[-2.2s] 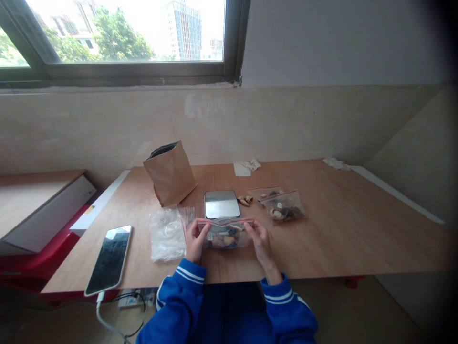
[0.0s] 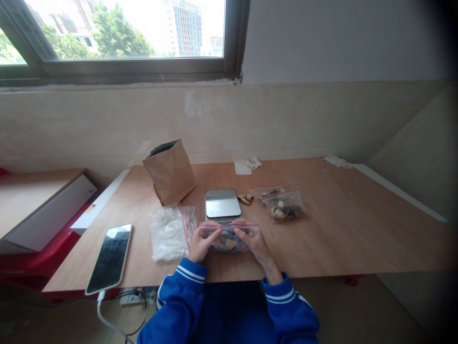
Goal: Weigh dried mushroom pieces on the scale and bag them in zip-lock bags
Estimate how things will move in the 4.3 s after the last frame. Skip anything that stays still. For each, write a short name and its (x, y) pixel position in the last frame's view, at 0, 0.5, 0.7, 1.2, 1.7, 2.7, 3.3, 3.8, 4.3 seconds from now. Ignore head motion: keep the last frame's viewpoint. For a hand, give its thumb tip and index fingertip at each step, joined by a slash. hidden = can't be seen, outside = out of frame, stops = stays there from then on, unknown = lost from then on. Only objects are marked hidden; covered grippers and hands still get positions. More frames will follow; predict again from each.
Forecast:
filled zip-lock bag of mushrooms: (228, 239) (228, 239) (228, 240) (228, 241) (229, 243) (230, 237) (286, 220) (286, 216) (286, 216)
brown paper pouch with red label: (170, 173) (170, 173) (170, 173) (170, 173) (170, 173) (170, 173) (170, 173) (173, 177) (185, 196)
bunch of pale dried mushroom pieces: (245, 199) (245, 199) (245, 199) (245, 199) (245, 199) (245, 199) (245, 199) (243, 199) (221, 199)
left hand: (221, 230)/(221, 227) (221, 230)/(219, 233) (224, 232)/(223, 231) (226, 230)/(224, 230) (226, 229)/(224, 232) (203, 216)/(219, 220) (172, 198)/(142, 190) (170, 203)/(165, 196) (173, 206)/(168, 198)
right hand: (236, 229)/(232, 227) (234, 229)/(233, 231) (234, 230)/(231, 229) (230, 228)/(230, 229) (231, 228)/(229, 231) (261, 216)/(246, 228) (292, 208)/(301, 202) (250, 203)/(245, 196) (221, 199)/(220, 195)

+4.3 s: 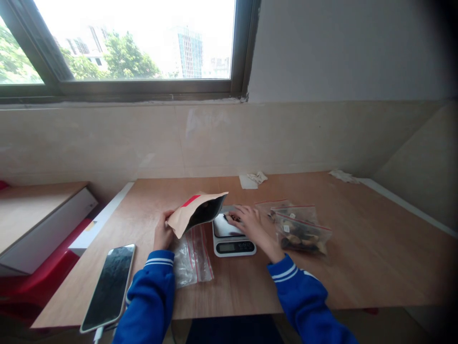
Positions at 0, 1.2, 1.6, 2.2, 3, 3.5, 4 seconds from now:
brown paper pouch with red label: (193, 212) (199, 227) (197, 226) (196, 217) (186, 195) stops
brown dried mushroom cap: hidden hidden hidden (220, 230) (234, 220) (236, 225) hidden

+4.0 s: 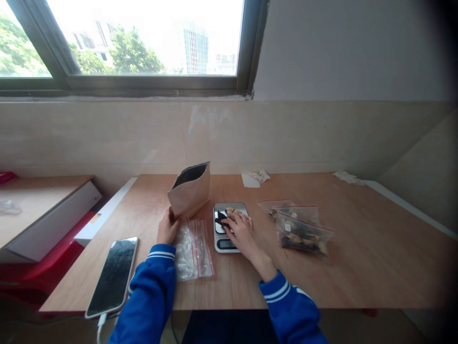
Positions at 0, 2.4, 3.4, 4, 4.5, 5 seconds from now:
brown paper pouch with red label: (190, 192) (195, 206) (189, 192) (191, 198) (197, 209) (196, 208)
right hand: (226, 227)/(221, 223) (205, 210)/(197, 211) (242, 211)/(242, 207) (208, 193)/(199, 195) unknown

